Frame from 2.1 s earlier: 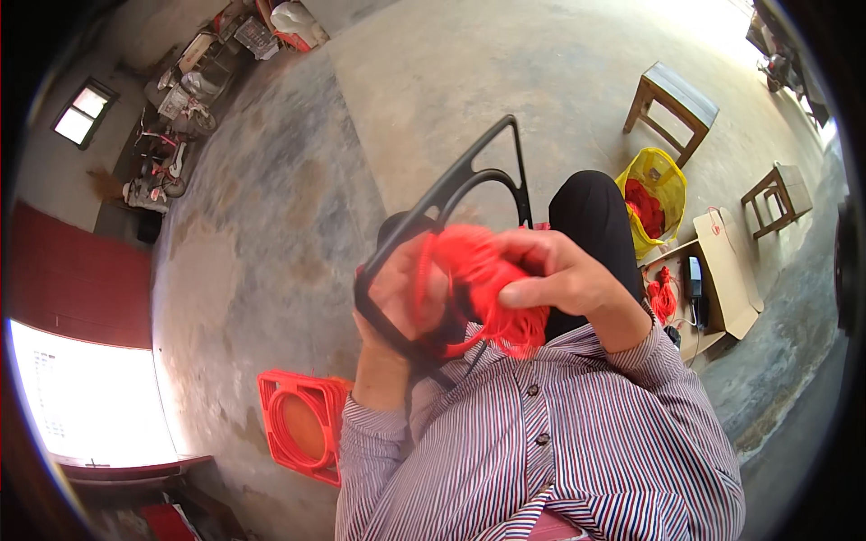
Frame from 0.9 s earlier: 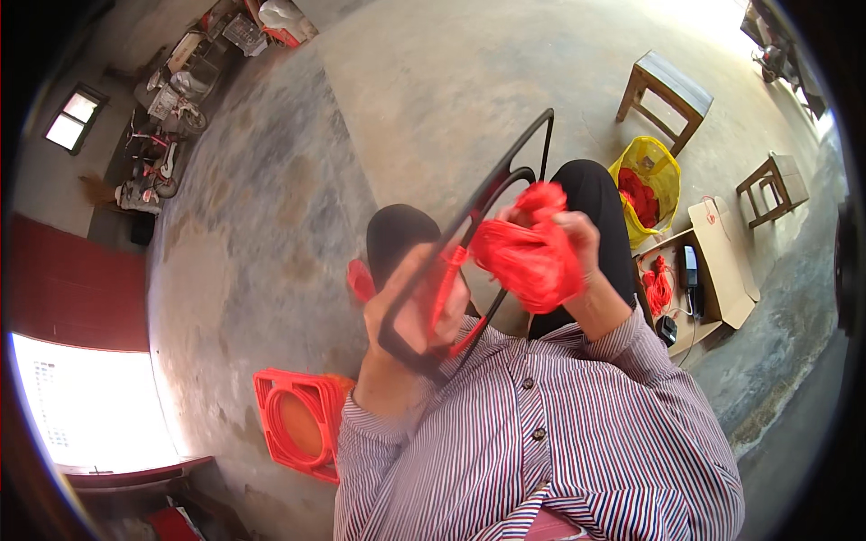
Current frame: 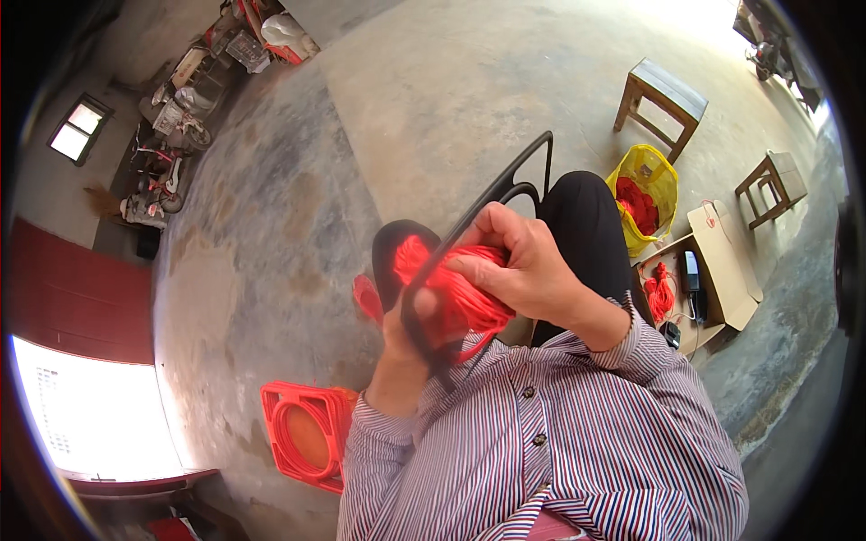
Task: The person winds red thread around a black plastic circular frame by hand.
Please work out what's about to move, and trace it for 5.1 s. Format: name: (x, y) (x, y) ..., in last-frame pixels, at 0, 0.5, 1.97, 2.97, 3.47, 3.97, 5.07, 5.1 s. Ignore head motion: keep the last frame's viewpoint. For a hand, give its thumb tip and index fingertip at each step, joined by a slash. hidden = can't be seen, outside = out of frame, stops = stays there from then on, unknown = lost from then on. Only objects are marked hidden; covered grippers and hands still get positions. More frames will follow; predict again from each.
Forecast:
black plastic frame with inner ring: (476, 257) (540, 288) (465, 259) (436, 262) (417, 265) (479, 256) (416, 269) (421, 268)
bundle of red thread: (457, 281) (509, 335) (473, 305) (638, 236) (639, 234) (460, 278) (628, 245) (621, 237)
left hand: (417, 294)/(445, 244) (456, 304)/(498, 266) (407, 281)/(434, 240) (384, 277)/(413, 240) (353, 278)/(367, 246) (444, 284)/(465, 244) (360, 280)/(369, 242) (360, 280)/(371, 243)
right hand: (458, 269)/(463, 249) (497, 256)/(442, 284) (467, 294)/(461, 252) (664, 175)/(642, 194) (653, 190)/(630, 199) (473, 268)/(482, 255) (643, 186)/(618, 214) (631, 184)/(610, 208)

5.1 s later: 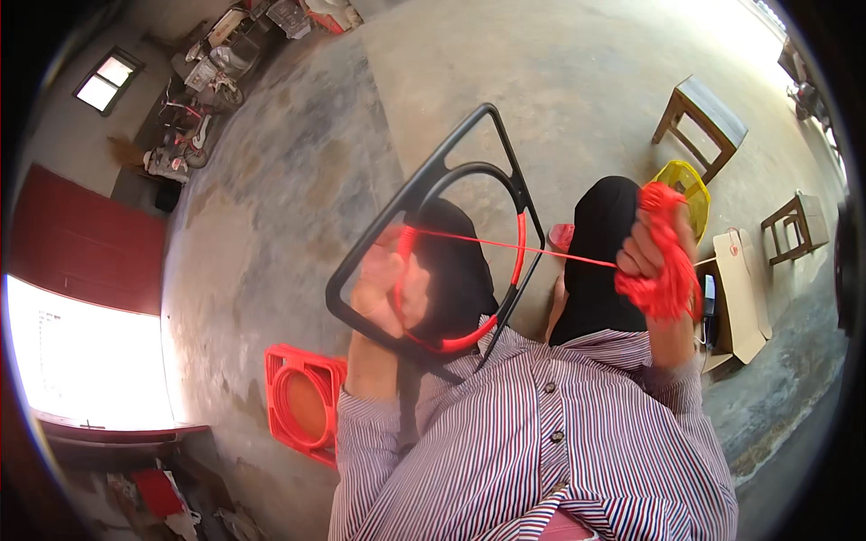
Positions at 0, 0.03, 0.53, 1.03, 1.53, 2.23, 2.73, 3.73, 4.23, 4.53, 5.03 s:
black plastic frame with inner ring: (449, 249) (454, 249) (510, 242) (538, 261) (502, 253) (459, 246) (508, 245) (470, 247) (484, 249) (472, 251) (476, 250)
bundle of red thread: (660, 257) (654, 248) (501, 260) (503, 211) (568, 254) (594, 247) (502, 269) (604, 258) (498, 265) (541, 248) (519, 274)
left hand: (391, 253)/(403, 216) (391, 253)/(405, 217) (488, 271)/(499, 237) (451, 245)/(523, 263) (422, 240)/(486, 227) (397, 245)/(419, 213) (475, 265)/(499, 229) (420, 260)/(434, 216) (442, 259)/(457, 228) (436, 241)/(447, 215) (410, 228)/(458, 213)
right hand: (682, 201)/(656, 224) (670, 197)/(647, 217) (504, 257)/(509, 241) (564, 196)/(535, 191) (594, 213)/(560, 211) (614, 213)/(591, 212) (540, 246)/(514, 235) (618, 206)/(581, 216) (471, 234)/(472, 234) (534, 196)/(529, 204) (528, 288)/(498, 218)

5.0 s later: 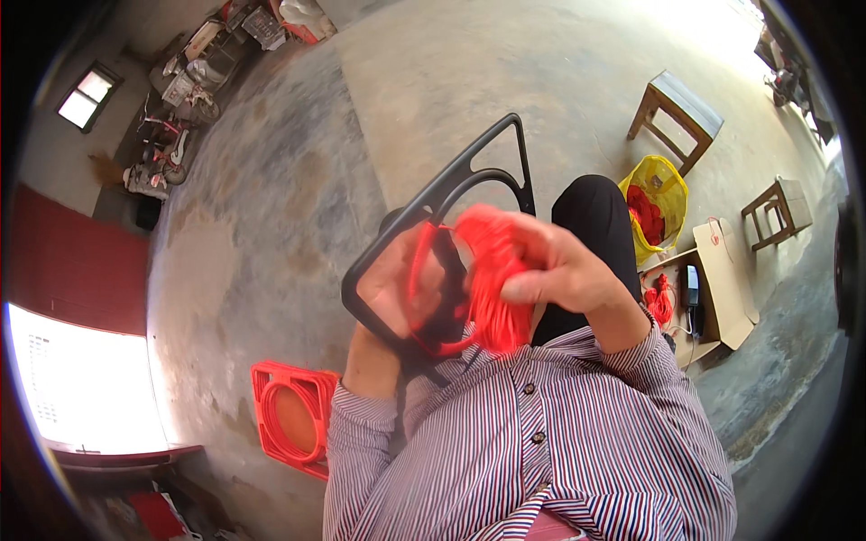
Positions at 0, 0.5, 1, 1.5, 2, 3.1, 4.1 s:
black plastic frame with inner ring: (452, 257) (485, 254) (552, 286) (511, 264) (464, 251) (534, 270) (457, 256)
bundle of red thread: (495, 279) (465, 285) (509, 318) (487, 229) (650, 232) (494, 316) (498, 298)
left hand: (385, 239)/(432, 221) (409, 264)/(448, 243) (440, 267)/(514, 253) (423, 240)/(503, 259) (411, 266)/(430, 229) (425, 252)/(485, 240) (408, 260)/(416, 231)
right hand: (505, 292)/(472, 224) (461, 285)/(468, 249) (507, 256)/(465, 268) (539, 222)/(513, 215) (653, 175)/(640, 194) (499, 236)/(465, 253) (488, 271)/(450, 241)

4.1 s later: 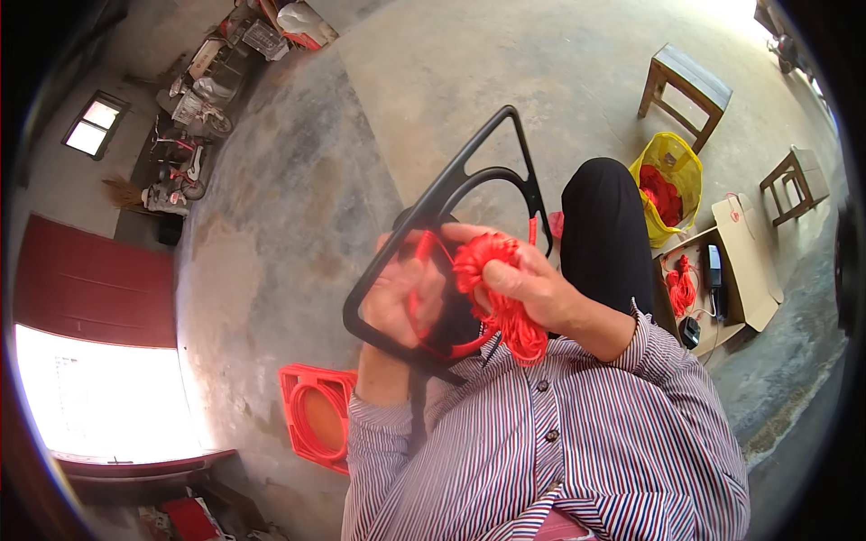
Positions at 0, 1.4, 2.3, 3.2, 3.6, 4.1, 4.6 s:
black plastic frame with inner ring: (460, 252) (473, 251) (465, 250) (470, 228) (476, 235) (455, 238) (451, 237)
bundle of red thread: (501, 292) (471, 269) (605, 230) (474, 188) (475, 162) (448, 179) (567, 162)
left hand: (411, 260)/(419, 230) (431, 265)/(460, 225) (361, 248)/(441, 226) (428, 285)/(431, 229) (436, 297)/(434, 253) (422, 298)/(421, 262) (407, 286)/(408, 252)
right hand: (487, 266)/(452, 238) (497, 223)/(486, 226) (619, 183)/(592, 175) (490, 153)/(474, 155) (516, 139)/(505, 137) (472, 206)/(451, 164) (611, 122)/(564, 117)

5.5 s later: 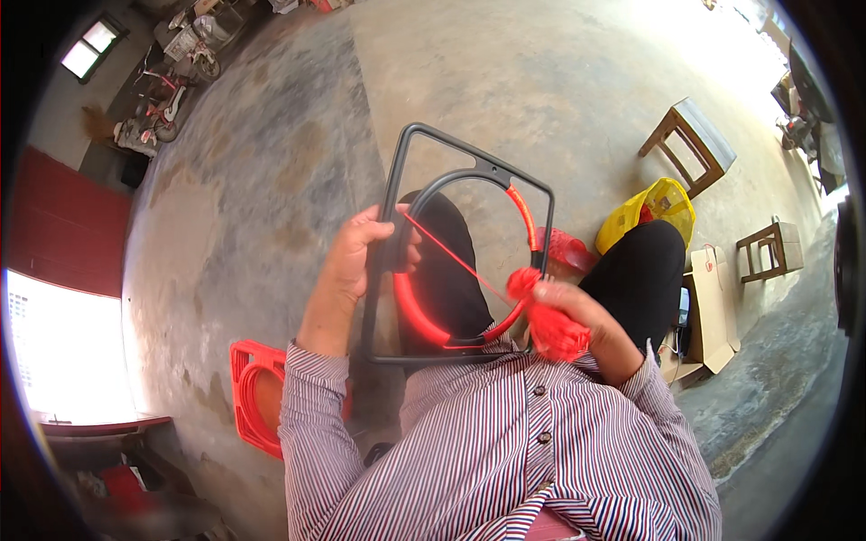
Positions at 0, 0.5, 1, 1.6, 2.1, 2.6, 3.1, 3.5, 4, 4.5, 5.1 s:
black plastic frame with inner ring: (463, 254) (489, 264) (494, 271) (479, 272) (478, 271) (499, 272) (484, 270) (487, 270) (514, 271) (493, 267) (525, 271)
bundle of red thread: (549, 316) (472, 238) (445, 213) (609, 237) (544, 249) (453, 218) (604, 257) (544, 285) (464, 226) (615, 244) (491, 234)
left hand: (385, 203)/(406, 207) (427, 249)/(427, 243) (437, 261)/(439, 255) (422, 263)/(412, 244) (429, 257)/(431, 263) (448, 273)/(445, 256) (440, 263)/(433, 250) (442, 259)/(446, 266) (464, 272)/(453, 226) (446, 267)/(432, 238) (480, 271)/(477, 255)
right hand: (541, 287)/(524, 297) (481, 229)/(472, 226) (497, 232)/(484, 217) (640, 214)/(601, 215) (540, 234)/(533, 232) (511, 243)/(501, 216) (643, 209)/(604, 190) (537, 262)/(530, 264) (524, 251)/(523, 221) (662, 214)/(601, 195) (508, 236)/(494, 225)

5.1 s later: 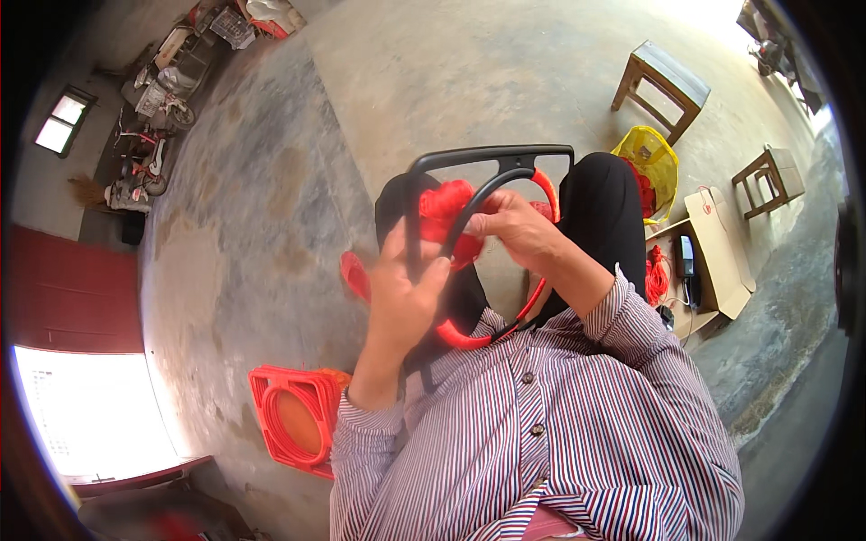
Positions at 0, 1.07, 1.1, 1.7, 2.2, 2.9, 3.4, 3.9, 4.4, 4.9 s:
black plastic frame with inner ring: (487, 252) (468, 254) (468, 252) (482, 251) (468, 254) (477, 250) (469, 250) (441, 254) (480, 251) (467, 251)
bundle of red thread: (449, 222) (516, 249) (506, 251) (429, 222) (509, 274) (426, 220) (505, 190) (560, 254) (424, 222) (526, 176)
left hand: (441, 261)/(436, 245) (417, 249)/(422, 258) (418, 248)/(423, 257) (445, 254)/(423, 211) (423, 252)/(424, 249) (428, 259)/(422, 239) (419, 254)/(399, 225) (383, 253)/(390, 257) (433, 262)/(424, 237) (422, 260)/(374, 211)
right hand: (465, 220)/(452, 213) (513, 233)/(499, 217) (500, 235)/(494, 220) (470, 240)/(471, 194) (523, 265)/(496, 231) (470, 227)/(459, 210) (531, 198)/(507, 159) (558, 233)/(543, 222) (467, 226)/(453, 217) (593, 135)/(546, 117)

